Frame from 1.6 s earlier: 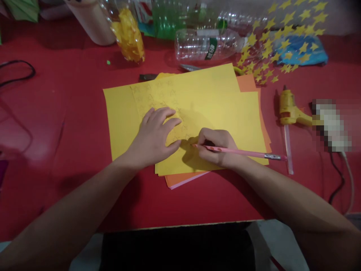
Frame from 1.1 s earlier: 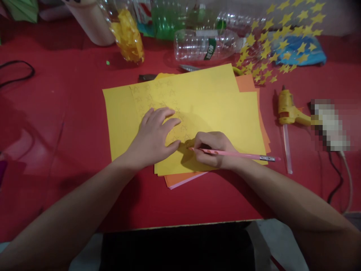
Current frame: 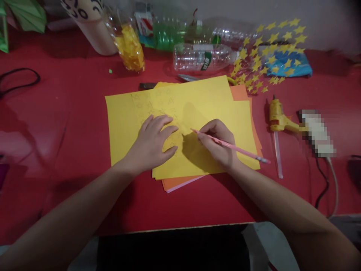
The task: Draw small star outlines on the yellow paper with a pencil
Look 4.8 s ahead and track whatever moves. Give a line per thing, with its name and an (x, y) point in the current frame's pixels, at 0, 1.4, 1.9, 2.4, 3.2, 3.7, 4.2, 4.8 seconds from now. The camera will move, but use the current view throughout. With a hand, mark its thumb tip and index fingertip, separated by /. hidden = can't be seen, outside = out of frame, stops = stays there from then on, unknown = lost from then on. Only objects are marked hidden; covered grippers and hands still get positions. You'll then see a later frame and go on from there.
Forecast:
pink pencil: (230, 146) (228, 128) (224, 122) (234, 117) (224, 123) stops
yellow paper sheet with pencilled stars: (187, 126) (192, 154) (189, 159) stops
left hand: (176, 144)/(177, 131) (178, 145)/(181, 134) (175, 146)/(184, 138) stops
right hand: (199, 135)/(201, 137) (197, 124)/(195, 126) (194, 123)/(199, 122) (205, 113)/(209, 114) (196, 124)/(200, 125) (195, 123)/(200, 124) stops

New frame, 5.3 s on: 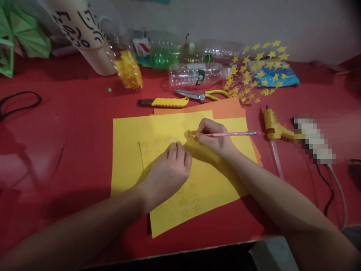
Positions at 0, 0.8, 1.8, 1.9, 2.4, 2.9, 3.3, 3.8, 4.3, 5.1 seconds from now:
pink pencil: (225, 135) (227, 134) (219, 138) (219, 138) (220, 140) (224, 137) (226, 137) (225, 139) (223, 142) (232, 126)
right hand: (198, 136)/(203, 136) (199, 136)/(203, 137) (192, 137)/(196, 139) (191, 137)/(197, 139) (192, 137)/(198, 139) (197, 136)/(201, 137) (198, 135)/(204, 136) (198, 136)/(202, 137) (196, 139)/(200, 141) (200, 121)/(204, 127)

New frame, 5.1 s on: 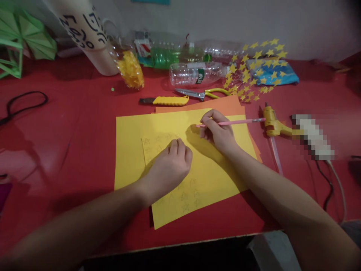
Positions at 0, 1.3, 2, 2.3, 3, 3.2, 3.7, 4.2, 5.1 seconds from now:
pink pencil: (231, 123) (224, 138) (224, 142) (226, 139) (224, 139) (224, 139) (224, 138) (224, 139) (229, 138)
left hand: (179, 155)/(184, 146) (175, 146)/(181, 149) stops
right hand: (199, 118)/(204, 124) (197, 132)/(200, 134) (198, 139)/(200, 137) (198, 141)/(202, 143) (198, 143)/(202, 144) (197, 141)/(203, 143) (197, 138)/(203, 140) (197, 139)/(203, 141) (202, 142)/(208, 142)

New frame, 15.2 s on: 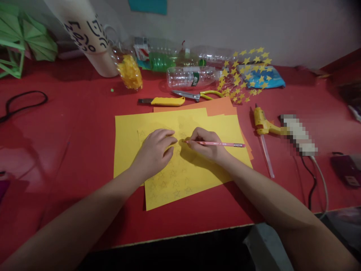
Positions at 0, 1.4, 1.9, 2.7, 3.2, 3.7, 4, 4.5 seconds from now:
pink pencil: (215, 144) (221, 142) (219, 147) (218, 147) (225, 136) (217, 141) stops
right hand: (189, 142)/(195, 145) (196, 141)/(201, 143) (192, 145)/(198, 148) (192, 146)/(197, 148) (197, 133)/(200, 133) (191, 145)/(195, 146) stops

